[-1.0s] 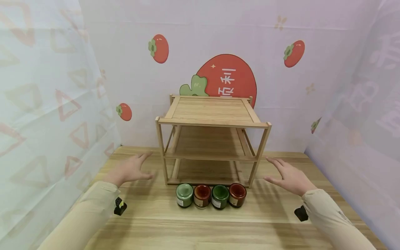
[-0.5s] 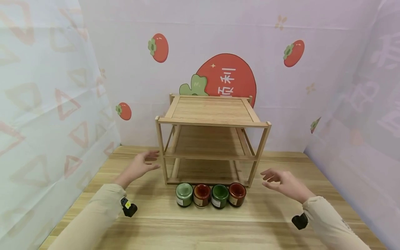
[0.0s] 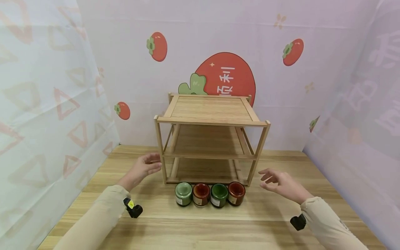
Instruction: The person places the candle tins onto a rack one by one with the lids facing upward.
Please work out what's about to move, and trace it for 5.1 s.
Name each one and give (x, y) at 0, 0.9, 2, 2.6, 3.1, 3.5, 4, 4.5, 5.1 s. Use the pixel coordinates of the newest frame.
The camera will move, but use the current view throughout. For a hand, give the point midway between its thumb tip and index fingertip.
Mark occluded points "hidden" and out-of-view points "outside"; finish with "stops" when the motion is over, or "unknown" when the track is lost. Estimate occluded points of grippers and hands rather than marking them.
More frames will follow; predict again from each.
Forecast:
right hand: (260, 180) (259, 180) (246, 187) (241, 192) (239, 194) stops

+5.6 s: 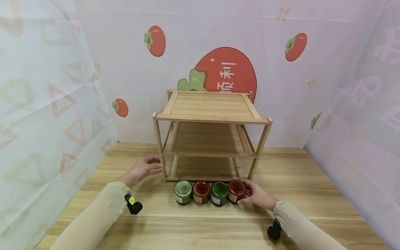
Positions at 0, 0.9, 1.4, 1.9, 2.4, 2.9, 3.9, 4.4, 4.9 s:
amber candle jar with black lid: (236, 191) (239, 191) (246, 178) (244, 177) (243, 181) (242, 180) (243, 159) (230, 131) (216, 101)
right hand: (238, 192) (239, 192) (245, 180) (242, 177) (242, 178) (242, 177) (244, 155) (232, 124) (216, 93)

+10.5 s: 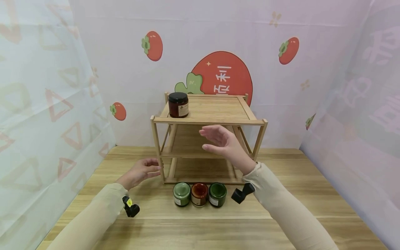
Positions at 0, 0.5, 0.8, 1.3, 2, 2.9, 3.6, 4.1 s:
right hand: (202, 138) (212, 158) (213, 169) (220, 181) (220, 190) (219, 195) stops

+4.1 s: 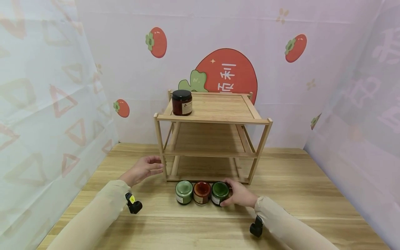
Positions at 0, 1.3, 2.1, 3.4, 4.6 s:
dark green candle jar with black lid: (220, 194) (227, 170) (227, 168) (231, 123) (212, 84)
right hand: (220, 196) (225, 167) (227, 165) (233, 117) (212, 77)

